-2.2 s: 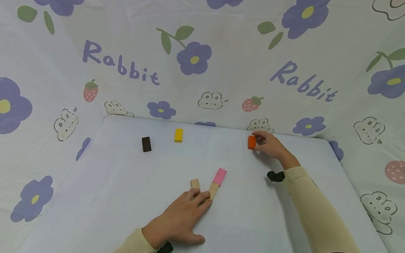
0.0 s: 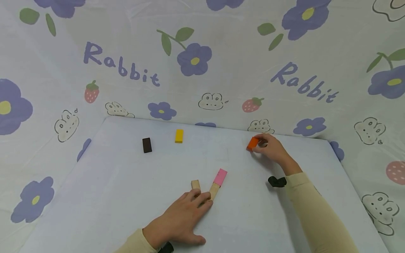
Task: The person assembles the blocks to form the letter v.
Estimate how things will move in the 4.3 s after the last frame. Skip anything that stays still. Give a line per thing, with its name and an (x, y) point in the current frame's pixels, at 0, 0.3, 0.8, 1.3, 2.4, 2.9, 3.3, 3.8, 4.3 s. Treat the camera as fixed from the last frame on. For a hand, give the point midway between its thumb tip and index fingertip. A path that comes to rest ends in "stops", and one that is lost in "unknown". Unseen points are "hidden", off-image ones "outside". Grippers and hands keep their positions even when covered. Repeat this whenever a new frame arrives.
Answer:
orange rectangular block: (252, 144) (252, 145) (251, 145) (251, 145) (246, 147) (245, 148) (245, 149) stops
right hand: (252, 142) (252, 142) (251, 142) (250, 143) (247, 145) (246, 146) stops

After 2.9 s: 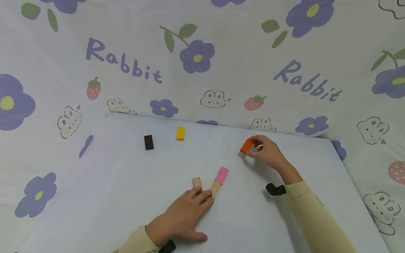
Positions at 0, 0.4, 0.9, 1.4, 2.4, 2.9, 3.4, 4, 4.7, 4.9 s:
orange rectangular block: (247, 146) (246, 147) (245, 148) (244, 148) (241, 149) (240, 151) (238, 153) (235, 155) (232, 158) (231, 159)
right hand: (247, 144) (247, 145) (246, 146) (245, 146) (243, 148) (241, 149) (239, 151) (236, 153) (234, 156) (233, 156)

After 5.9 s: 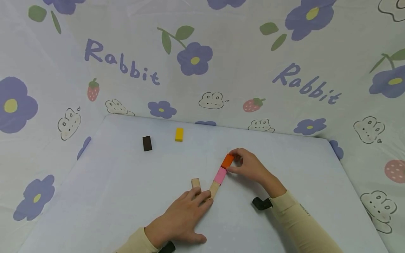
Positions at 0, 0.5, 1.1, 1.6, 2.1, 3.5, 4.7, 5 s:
right hand: (229, 159) (229, 159) (229, 159) (233, 156) (234, 156) (219, 181) (204, 198) (203, 199)

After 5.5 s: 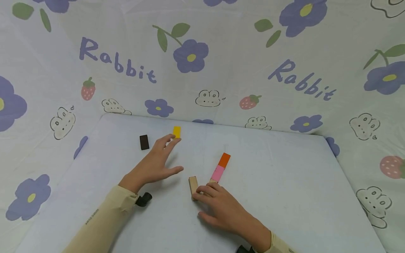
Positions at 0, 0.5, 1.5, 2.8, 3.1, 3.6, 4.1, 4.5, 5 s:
left hand: (187, 151) (183, 147) (180, 134) (184, 130) (183, 131) (183, 132) stops

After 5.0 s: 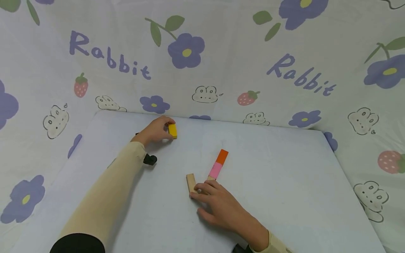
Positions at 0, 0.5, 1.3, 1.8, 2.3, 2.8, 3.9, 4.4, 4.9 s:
yellow rectangular block: (173, 131) (172, 132) (172, 136) (173, 137) (174, 140) (176, 142) (178, 146) (180, 149) (183, 152)
left hand: (180, 130) (180, 132) (179, 135) (180, 136) (182, 138) (183, 140) (185, 144) (187, 148) (189, 150)

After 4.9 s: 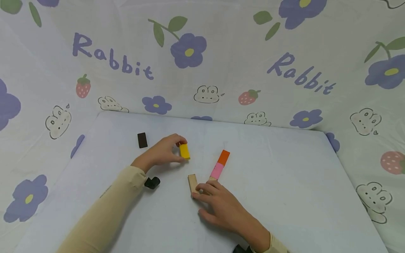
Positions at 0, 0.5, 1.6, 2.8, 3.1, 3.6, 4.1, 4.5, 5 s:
yellow rectangular block: (185, 151) (186, 155) (188, 161) (190, 165) stops
left hand: (191, 150) (192, 153) (195, 159) (197, 163) stops

